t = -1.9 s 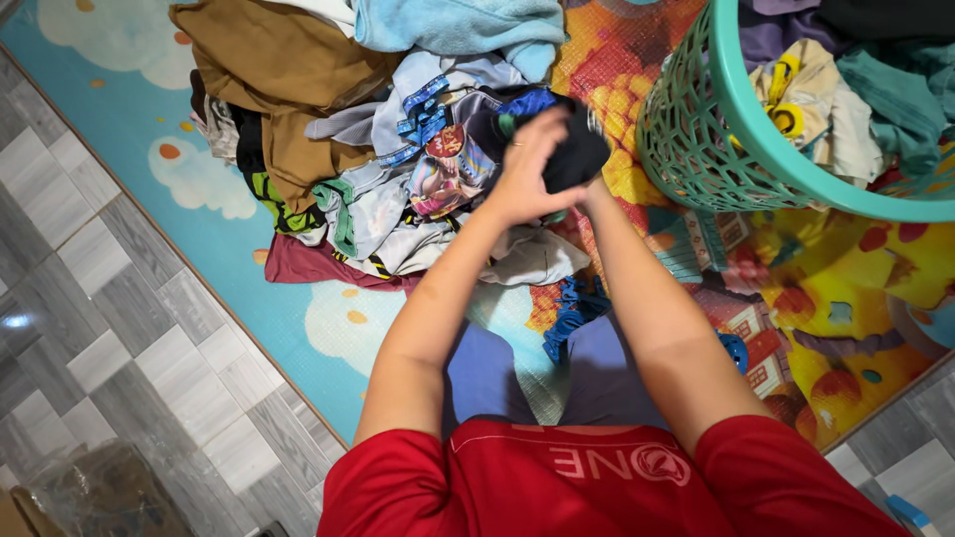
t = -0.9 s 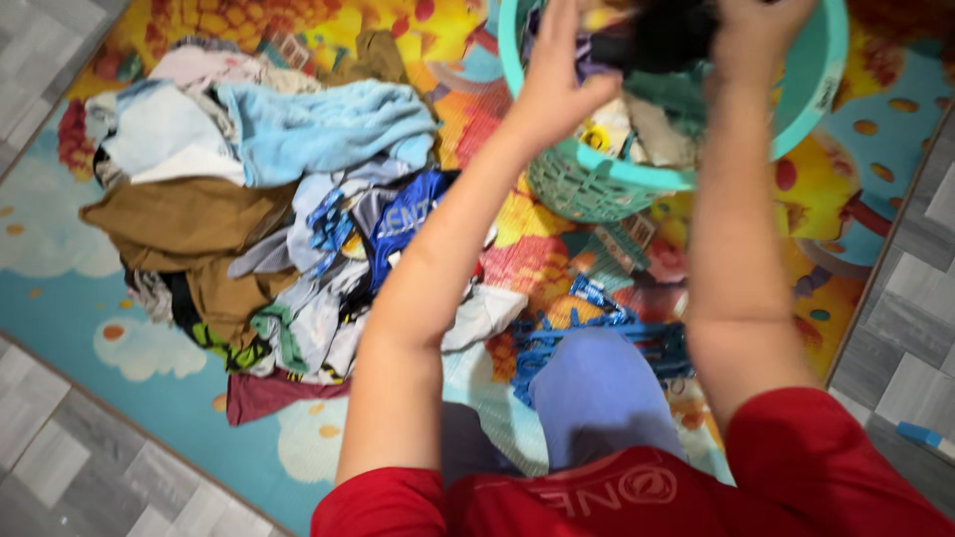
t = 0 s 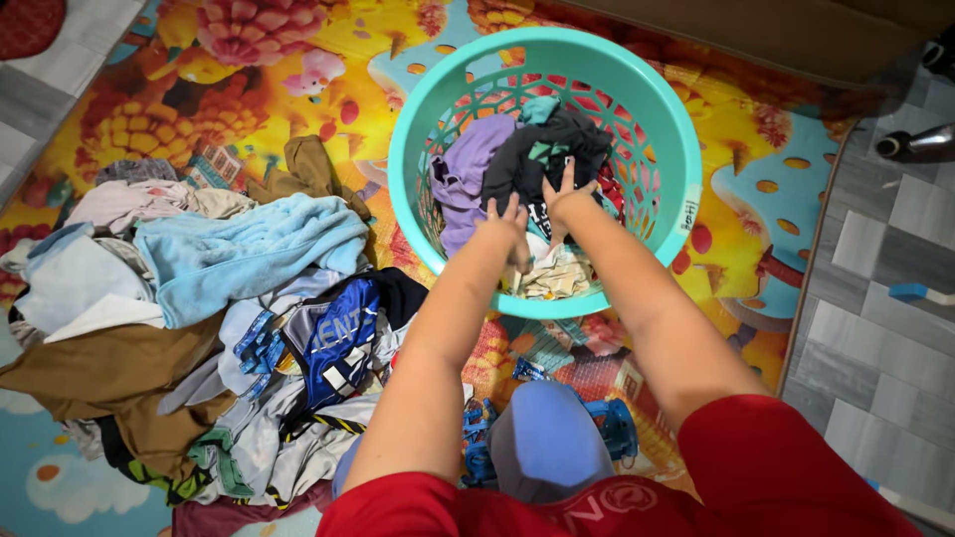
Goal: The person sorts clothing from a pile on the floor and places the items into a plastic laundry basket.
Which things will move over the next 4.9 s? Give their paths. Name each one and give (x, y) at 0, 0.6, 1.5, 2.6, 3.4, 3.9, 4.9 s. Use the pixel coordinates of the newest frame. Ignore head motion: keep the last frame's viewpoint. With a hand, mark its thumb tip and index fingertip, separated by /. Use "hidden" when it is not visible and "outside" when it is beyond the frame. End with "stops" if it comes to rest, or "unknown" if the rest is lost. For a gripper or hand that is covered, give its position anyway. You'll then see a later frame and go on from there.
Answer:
black shirt with white lettering: (564, 167) (541, 188) (512, 192) stops
grey garment with yellow-black stripes: (321, 447) (321, 447) (321, 447) (306, 422) (294, 347) (335, 331) (339, 306)
pale blue garment with green trim: (239, 447) (239, 447) (239, 447) (239, 447) (239, 447) (270, 417) (218, 329)
left hand: (524, 275)/(524, 207) (533, 247)/(523, 198) (329, 360)/(300, 338) (360, 423)/(340, 383) (284, 378)/(270, 357) (309, 410)/(307, 401) (189, 308)/(192, 285)
right hand: (554, 258)/(542, 179) (559, 246)/(549, 157) (350, 327)/(320, 307) (322, 333)/(318, 335) (361, 308)/(353, 284) (396, 297)/(397, 272) (387, 287)/(393, 254)

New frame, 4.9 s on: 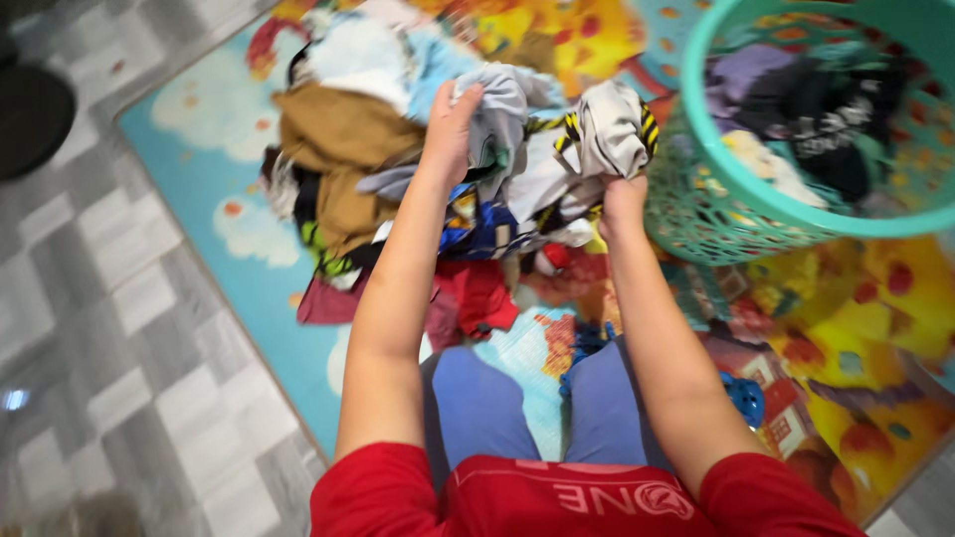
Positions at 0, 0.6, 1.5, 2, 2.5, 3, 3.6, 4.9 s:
grey garment with yellow-black stripes: (594, 146) (889, 106) (883, 132) stops
pale blue garment with green trim: (495, 116) (786, 18) (748, 105) stops
red garment: (477, 295) (477, 295) (477, 295) (477, 295) (477, 295) (462, 263) (496, 155) (806, 11)
left hand: (480, 90)/(480, 78) (745, 11)/outside (655, 159)/(664, 119) (484, 207)/(474, 180) (476, 335)/(492, 319) (483, 291)/(479, 288) (503, 222)/(470, 160) outside
right hand: (601, 168)/(616, 144) (881, 145)/(910, 118) (708, 147)/(719, 127) (545, 195)/(542, 176) (526, 282)/(513, 260) (520, 309)/(512, 267) (528, 161)/(528, 143) (841, 112)/(853, 110)

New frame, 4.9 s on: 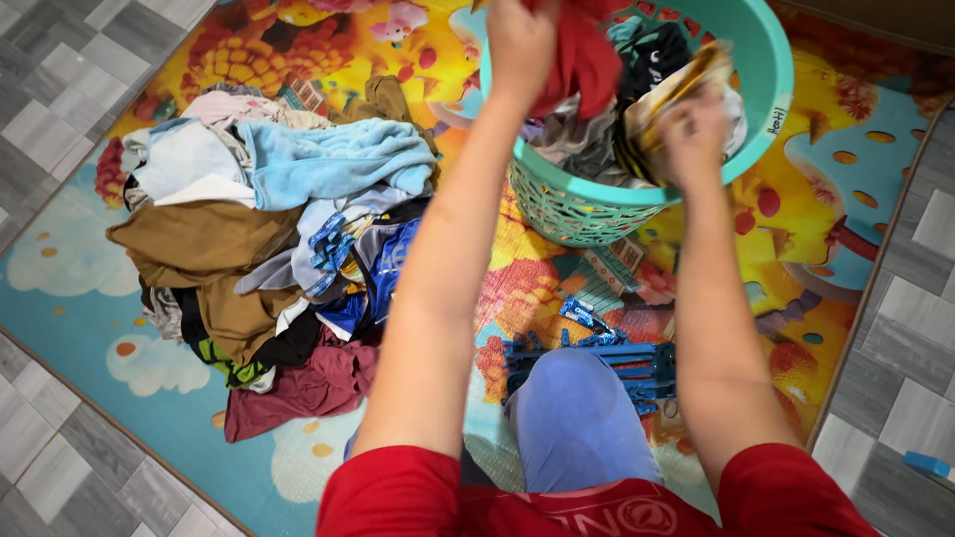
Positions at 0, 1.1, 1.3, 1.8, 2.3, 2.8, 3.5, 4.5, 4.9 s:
red garment: (575, 60) (568, 101) stops
cream printed garment with yellow trim: (671, 107) (608, 152) (618, 154) stops
maroon garment: (306, 388) (306, 388) (306, 388) (306, 388) (306, 388) (316, 416) (310, 405) (380, 293) (360, 231)
left hand: (550, 3)/outside (560, 156)/(543, 109) (531, 166)/(511, 119) (409, 218)/(374, 181) (349, 343)/(330, 322) (377, 387)/(385, 376) (385, 331)/(376, 331) (329, 302)/(335, 288) (354, 233)/(333, 209)
right hand: (662, 118)/(672, 112) (585, 193)/(591, 141) (564, 172)/(571, 142) (419, 229)/(418, 202) (396, 294)/(390, 262) (387, 316)/(378, 283) (401, 377)/(379, 328) (411, 240)/(400, 232) (383, 283)/(405, 194)

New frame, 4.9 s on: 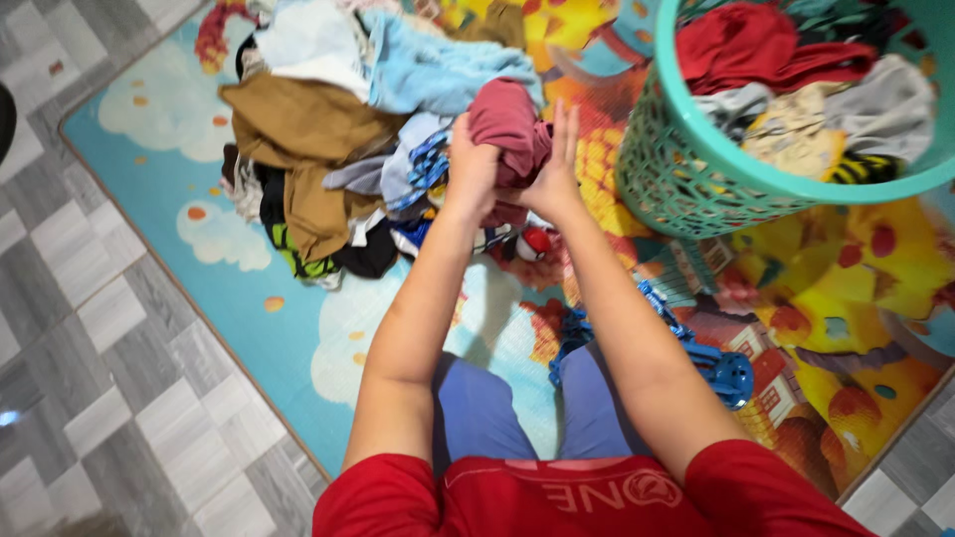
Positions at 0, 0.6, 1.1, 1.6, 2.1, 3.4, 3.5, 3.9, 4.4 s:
maroon garment: (510, 131) outside outside (723, 10) (694, 20) stops
blue sports jersey: (448, 236) (448, 236) (448, 236) (448, 236) (448, 236) (429, 145) (429, 138) (495, 109) (502, 105)
left hand: (504, 132)/(488, 103) (679, 99)/(667, 30) (704, 127)/(682, 70) (705, 135)/(682, 65) (513, 140)/(488, 116) (470, 188)/(396, 157) (472, 184)/(395, 155) (447, 163)/(429, 144) (452, 80)/(475, 64)
right hand: (502, 194)/(563, 108) outside (696, 56)/(725, 20) (690, 65)/(693, 44) (559, 109)/(553, 77) (470, 140)/(463, 131) (468, 124)/(461, 115) (577, 65)/(573, 50) (547, 179)/(553, 96)

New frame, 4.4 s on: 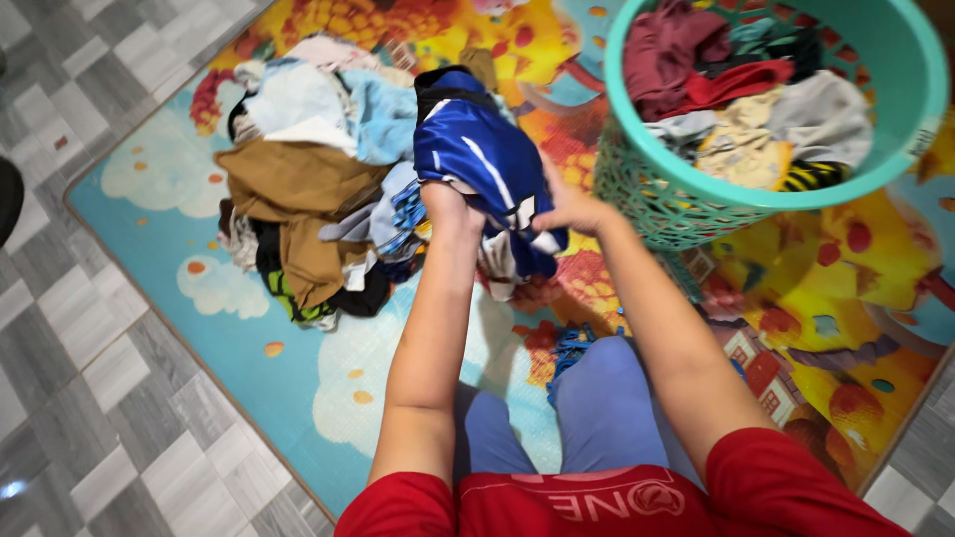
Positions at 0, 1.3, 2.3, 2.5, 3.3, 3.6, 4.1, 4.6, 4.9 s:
blue sports jersey: (480, 164) (721, 47) (731, 37) stops
white garment with striped band: (500, 265) (500, 265) (500, 265) (500, 265) (396, 202) (395, 215) (345, 240) (399, 206) (463, 195)
cream patterned small garment: hidden (437, 209) (437, 209) (437, 209) (437, 209) (437, 209) (462, 223) (430, 171) (486, 162)
left hand: (431, 144)/(451, 126) (686, 109)/(664, 61) (479, 180)/(450, 143) (440, 225)/(410, 191) (453, 246)/(411, 216) (366, 237)/(378, 222) (351, 254)/(324, 252) (397, 225)/(400, 219) (464, 184)/(478, 185)
right hand: (532, 227)/(529, 147) (725, 82)/(751, 45) (535, 161)/(534, 122) (501, 197)/(500, 168) (419, 199)/(418, 189) (443, 183)/(441, 176) (461, 235)/(461, 230) (446, 146)/(443, 133) (490, 186)/(499, 128)

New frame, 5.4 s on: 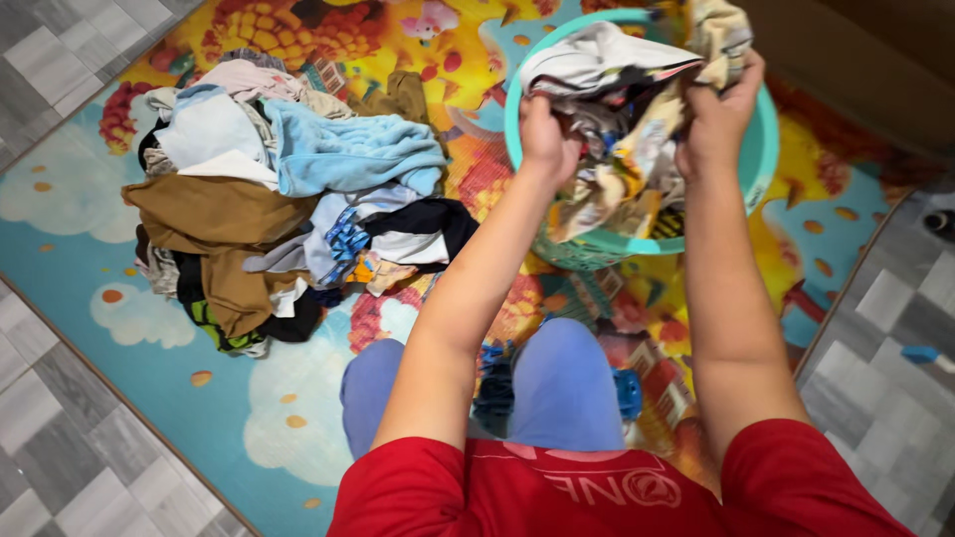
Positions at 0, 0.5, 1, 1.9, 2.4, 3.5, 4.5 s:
white garment with striped band: (600, 67) (569, 100) (555, 146) stops
cream patterned small garment: (686, 90) (673, 100) (631, 206) stops
red and white toy ball: (439, 289) (439, 289) (436, 294) (430, 303) (426, 322) (183, 527) outside
left hand: (545, 86)/(557, 76) (572, 153)/(543, 118) (521, 173)/(512, 140) (447, 335)/(444, 293) (441, 320)/(423, 309) outside/(238, 520) outside
right hand: (686, 77)/(729, 48) (657, 101)/(704, 57) (614, 145)/(627, 117) (595, 323)/(591, 316) (500, 317)/(494, 308) outside/(193, 469) outside

